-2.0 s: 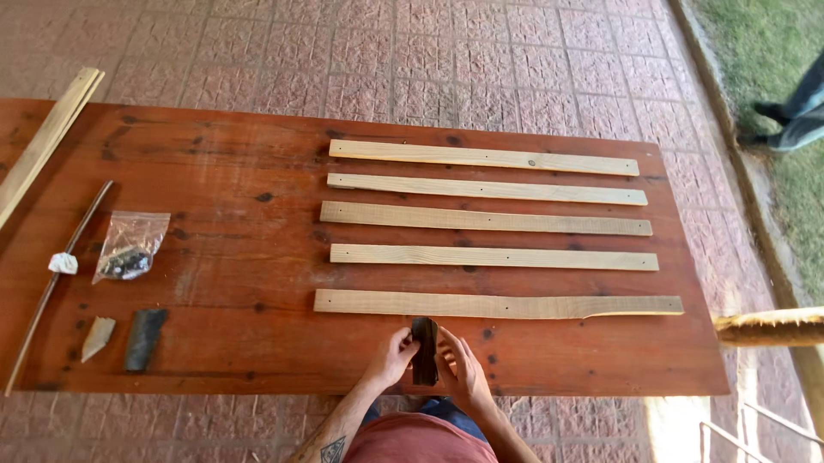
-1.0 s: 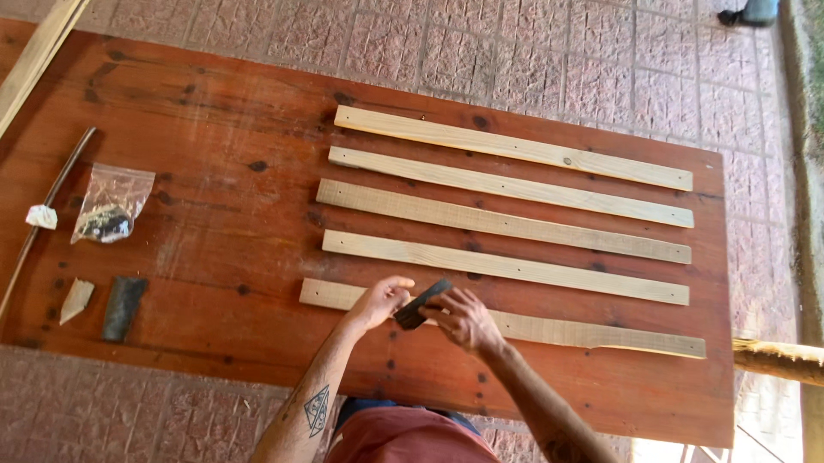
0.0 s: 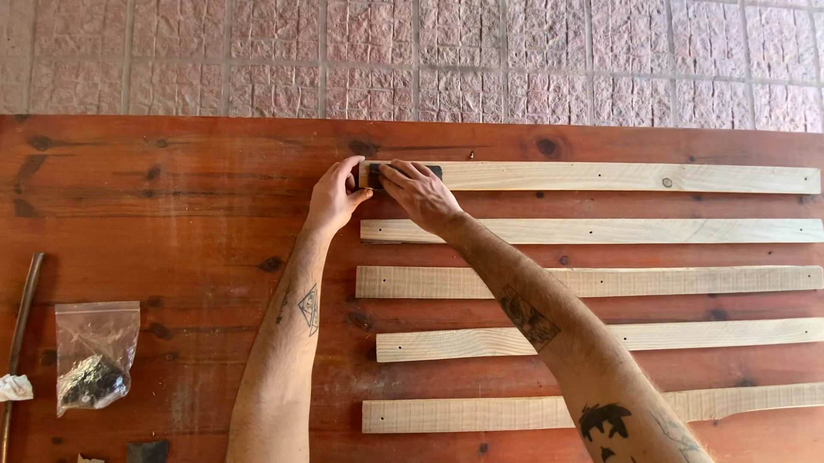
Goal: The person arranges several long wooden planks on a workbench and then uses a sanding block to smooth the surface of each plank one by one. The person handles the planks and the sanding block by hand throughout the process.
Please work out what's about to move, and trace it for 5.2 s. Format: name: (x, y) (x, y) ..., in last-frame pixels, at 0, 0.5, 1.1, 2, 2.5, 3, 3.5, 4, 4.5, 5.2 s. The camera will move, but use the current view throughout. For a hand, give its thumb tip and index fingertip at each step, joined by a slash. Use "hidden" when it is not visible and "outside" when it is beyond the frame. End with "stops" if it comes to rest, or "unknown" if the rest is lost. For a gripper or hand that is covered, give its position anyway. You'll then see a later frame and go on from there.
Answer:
dark folded sandpaper block: (404, 175) (395, 173) (422, 175) (435, 177) (469, 172) (483, 169) (472, 171) (483, 176) (510, 176) (528, 172)
left hand: (369, 194)/(361, 161) (369, 195)/(362, 159) (370, 191)/(364, 158) (367, 187)/(362, 155) (367, 188)/(363, 154) (388, 185)/(394, 157) (425, 186)/(432, 159) (423, 185)/(431, 164) (447, 183)/(439, 167) (444, 184)/(442, 166)
right hand: (394, 192)/(384, 184) (385, 192)/(374, 182) (412, 197)/(397, 188) (432, 198)/(410, 183) (459, 195)/(439, 180) (468, 188)/(454, 169) (472, 199)/(448, 176) (480, 203)/(458, 183) (509, 206)/(483, 184) (521, 193)/(506, 177)

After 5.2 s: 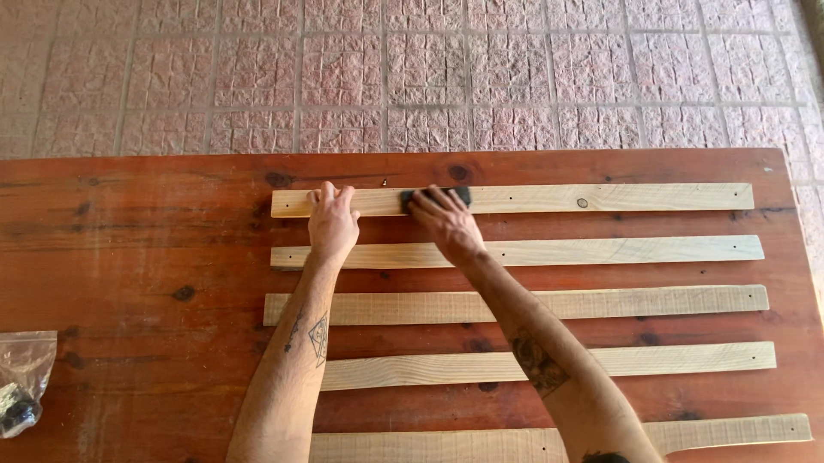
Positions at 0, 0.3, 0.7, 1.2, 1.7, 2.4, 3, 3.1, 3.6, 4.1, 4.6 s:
dark folded sandpaper block: (435, 199) (477, 191) (468, 200) (481, 199) (503, 195) (488, 203) (509, 196) (540, 190) (571, 193) (588, 197) (598, 199)
left hand: (355, 214)/(350, 197) (378, 208)/(354, 195) (393, 209)/(356, 185) (392, 208)/(354, 186) (426, 217)/(435, 207) (432, 223)/(437, 209) (436, 223)/(438, 211) (437, 223)/(438, 209) (447, 228)/(448, 202) stops
right hand: (431, 220)/(413, 205) (463, 214)/(446, 197) (465, 217)/(448, 204) (475, 217)/(460, 204) (492, 214)/(476, 199) (489, 226)/(469, 212) (506, 221)/(492, 206) (523, 214)/(508, 200) (552, 215)/(537, 202) (571, 216)/(557, 201) (594, 218)/(579, 202)

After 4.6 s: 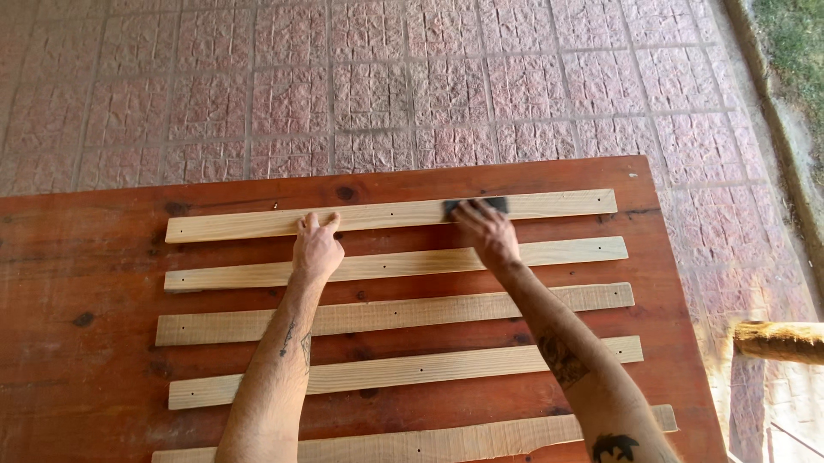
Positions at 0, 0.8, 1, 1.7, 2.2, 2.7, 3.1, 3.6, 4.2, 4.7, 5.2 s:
dark folded sandpaper block: (475, 208) (506, 207) (510, 208) (569, 200) (603, 198) (611, 202) (616, 206) (634, 215) (558, 274) (353, 310) (199, 271)
left hand: (330, 244)/(337, 217) (325, 241)/(337, 215) (325, 241)/(336, 215) (323, 243)/(334, 216) (321, 242)/(333, 216) (320, 244)/(333, 218) (320, 241)/(332, 215) (320, 240)/(332, 215) (340, 247)/(336, 223) (244, 333)/(244, 314) (159, 293)/(149, 256)
right hand: (475, 226)/(457, 211) (506, 225)/(488, 212) (516, 223)/(496, 212) (562, 218)/(544, 200) (585, 212)/(573, 197) (602, 216)/(594, 198) (618, 222)/(600, 202) (630, 229)/(619, 210) (566, 290)/(548, 274) (360, 327)/(340, 312) (195, 288)/(190, 283)

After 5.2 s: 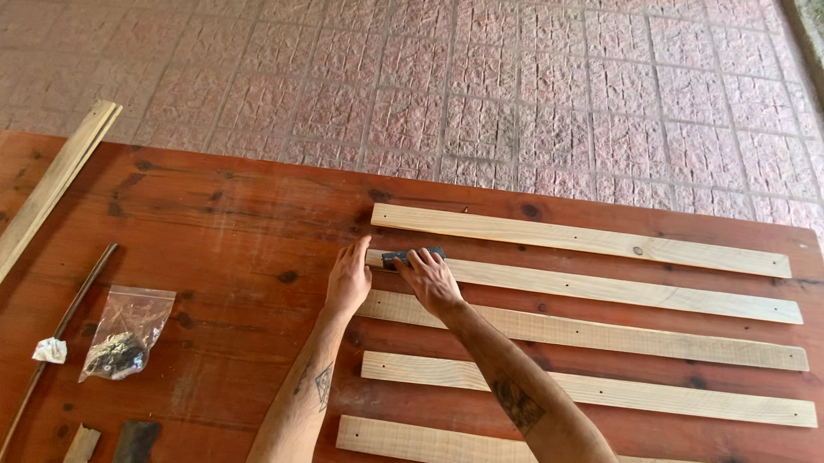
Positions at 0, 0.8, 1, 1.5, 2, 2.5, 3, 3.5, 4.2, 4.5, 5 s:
dark folded sandpaper block: (413, 258) (409, 245) (413, 248) (434, 256) (449, 261) (457, 263) (469, 269) (477, 271) (531, 275) (533, 279) (550, 283)
left hand: (364, 271)/(369, 236) (359, 264)/(367, 242) (359, 266)/(369, 246) (375, 275)/(378, 262) (390, 282)/(400, 267) (407, 273)/(411, 260) (420, 281)/(426, 264) (430, 283)/(438, 267) (461, 288)/(469, 269) (472, 289)/(477, 271) (483, 290)/(485, 274)
right hand: (408, 272)/(402, 267) (393, 262)/(391, 258) (406, 270)/(397, 266) (422, 274)/(406, 263) (443, 279)/(425, 264) (452, 281)/(436, 268) (471, 289)/(451, 273) (479, 292)/(458, 274) (517, 292)/(502, 277) (532, 295)/(511, 280) (551, 301)/(529, 285)

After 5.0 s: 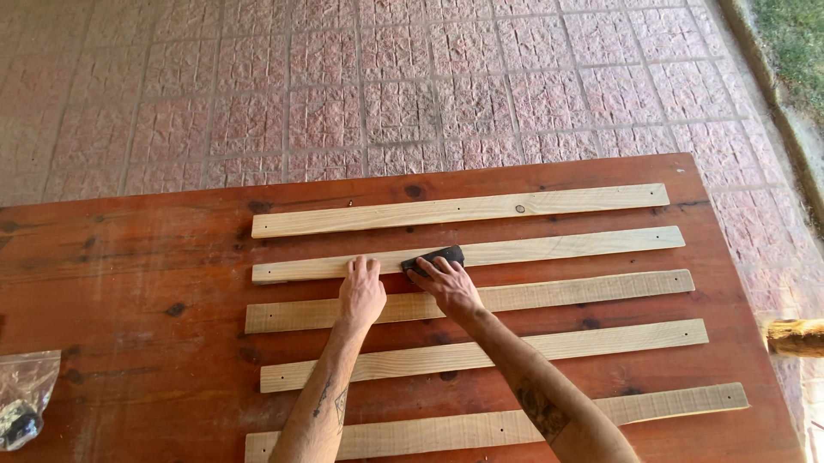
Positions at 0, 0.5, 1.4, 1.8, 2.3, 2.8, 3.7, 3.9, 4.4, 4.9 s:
dark folded sandpaper block: (433, 261) (454, 258) (519, 251) (526, 256) (573, 244) (613, 240) (656, 239) (664, 239) (677, 237) (693, 243)
left hand: (374, 281)/(375, 264) (388, 284)/(384, 263) (431, 283)/(439, 263) (445, 272)/(440, 264) (442, 273)/(442, 266) (440, 277)/(440, 264) (445, 277)/(447, 254) stops
right hand: (437, 278)/(413, 267) (456, 275)/(436, 264) (511, 272)/(488, 257) (530, 272)/(508, 261) (565, 266)/(547, 248) (603, 262)/(581, 245) (644, 261)/(627, 241) (655, 258)/(635, 240) (668, 253)/(652, 237) (683, 261)/(666, 244)

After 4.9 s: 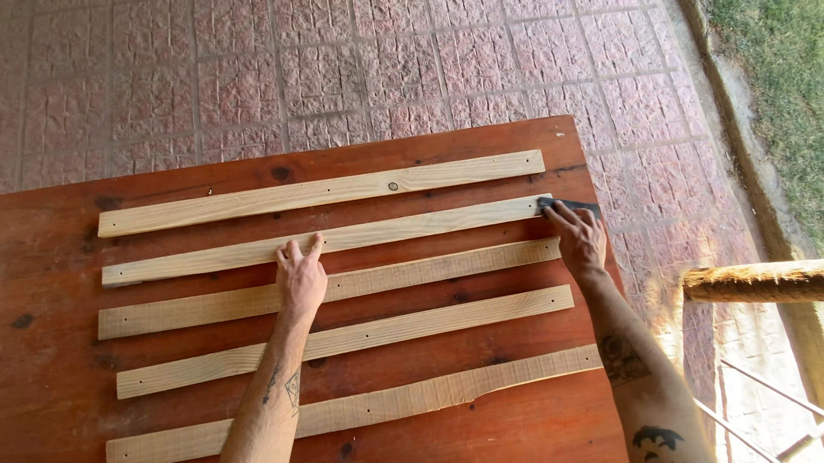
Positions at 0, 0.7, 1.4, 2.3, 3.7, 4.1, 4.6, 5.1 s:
dark folded sandpaper block: (568, 208) (559, 227) (250, 322) (169, 293) (164, 314) (181, 302) (189, 305) (189, 311)
left hand: (314, 263)/(319, 240) (314, 264)/(319, 238) (168, 354)/(158, 326) (109, 342)/(84, 298) (128, 331)/(135, 310) (137, 336)/(143, 313) (139, 339)/(145, 313) (143, 339)/(149, 315)
right hand: (560, 227)/(543, 211) (559, 244)/(540, 229) (259, 341)/(242, 331) (173, 334)/(161, 319) (167, 335)/(154, 324) (178, 332)/(164, 326) (193, 336)/(182, 330) (192, 345)/(184, 335)

